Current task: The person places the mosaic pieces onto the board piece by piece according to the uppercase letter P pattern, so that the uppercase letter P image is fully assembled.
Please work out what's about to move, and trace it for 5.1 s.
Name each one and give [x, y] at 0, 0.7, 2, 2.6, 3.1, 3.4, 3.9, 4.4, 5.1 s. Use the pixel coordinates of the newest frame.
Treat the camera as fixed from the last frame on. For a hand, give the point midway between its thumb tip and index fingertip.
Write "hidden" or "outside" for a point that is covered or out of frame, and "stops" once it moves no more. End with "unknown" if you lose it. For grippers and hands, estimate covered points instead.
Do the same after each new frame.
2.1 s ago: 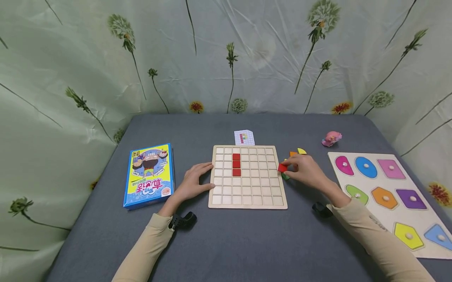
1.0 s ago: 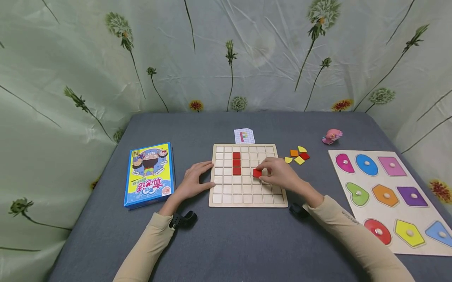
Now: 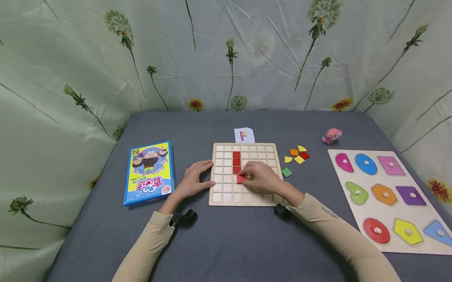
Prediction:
right hand: [240, 179] [235, 180] [248, 174] [267, 167] [286, 160] [295, 158] [302, 156] [304, 157] [307, 160]

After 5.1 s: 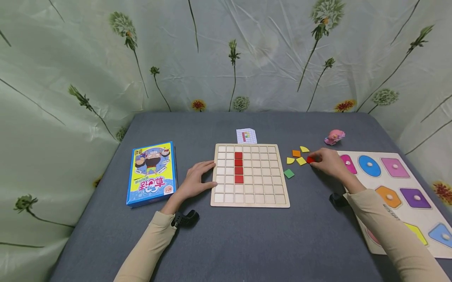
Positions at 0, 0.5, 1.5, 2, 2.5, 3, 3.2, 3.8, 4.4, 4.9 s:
red square tile: [310, 160] [312, 160] [297, 165] [290, 169] [279, 173] [266, 179] [263, 181] [251, 185] [244, 187] [241, 187]
right hand: [310, 161] [311, 161] [297, 166] [289, 170] [276, 175] [263, 180] [259, 182] [247, 186] [240, 189] [237, 190]

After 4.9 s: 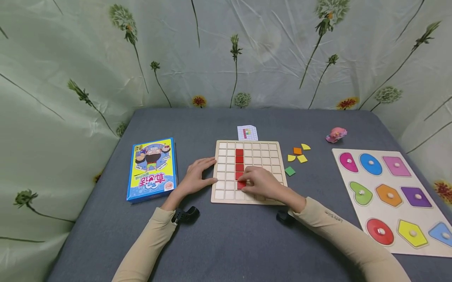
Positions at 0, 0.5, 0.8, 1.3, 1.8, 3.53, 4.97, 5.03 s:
right hand: [238, 187] [235, 187] [236, 186] [250, 178] [262, 174] [299, 153] [296, 152] [295, 152]

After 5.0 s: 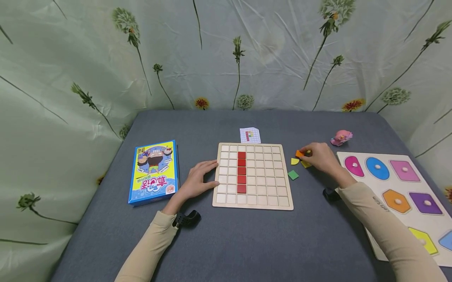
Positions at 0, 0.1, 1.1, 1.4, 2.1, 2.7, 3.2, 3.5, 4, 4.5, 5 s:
orange square tile: [299, 154] [299, 154] [283, 152] [278, 152] [266, 152] [259, 154] [254, 156] [252, 155] stops
right hand: [300, 155] [299, 155] [282, 153] [278, 153] [265, 153] [257, 156] [251, 157] [250, 156] [248, 156] [253, 156] [264, 159]

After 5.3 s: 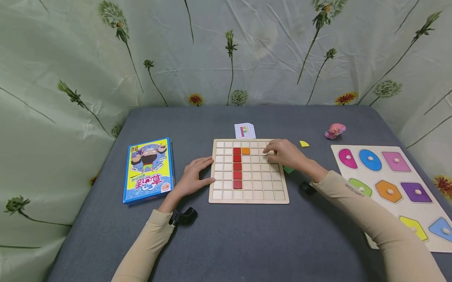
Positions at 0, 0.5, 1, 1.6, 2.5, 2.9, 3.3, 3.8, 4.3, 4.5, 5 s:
green square tile: [288, 169] [288, 169] [288, 169] [288, 170] [289, 170] [287, 168] [282, 166] [275, 166] [267, 167] [263, 167] [255, 166]
right hand: [263, 156] [275, 159] [282, 165] [287, 169] [288, 170] [286, 169] [281, 168] [273, 167] [265, 168] [260, 168] [252, 168]

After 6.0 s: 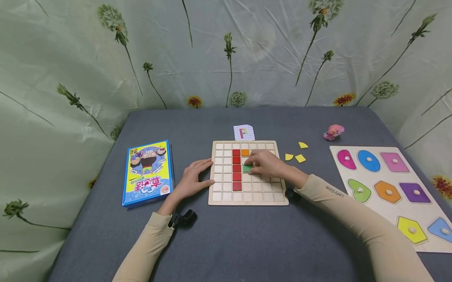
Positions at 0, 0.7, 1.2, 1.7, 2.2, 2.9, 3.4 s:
right hand: [244, 170] [246, 170] [260, 165] [273, 157] [291, 147] [303, 145] [302, 146]

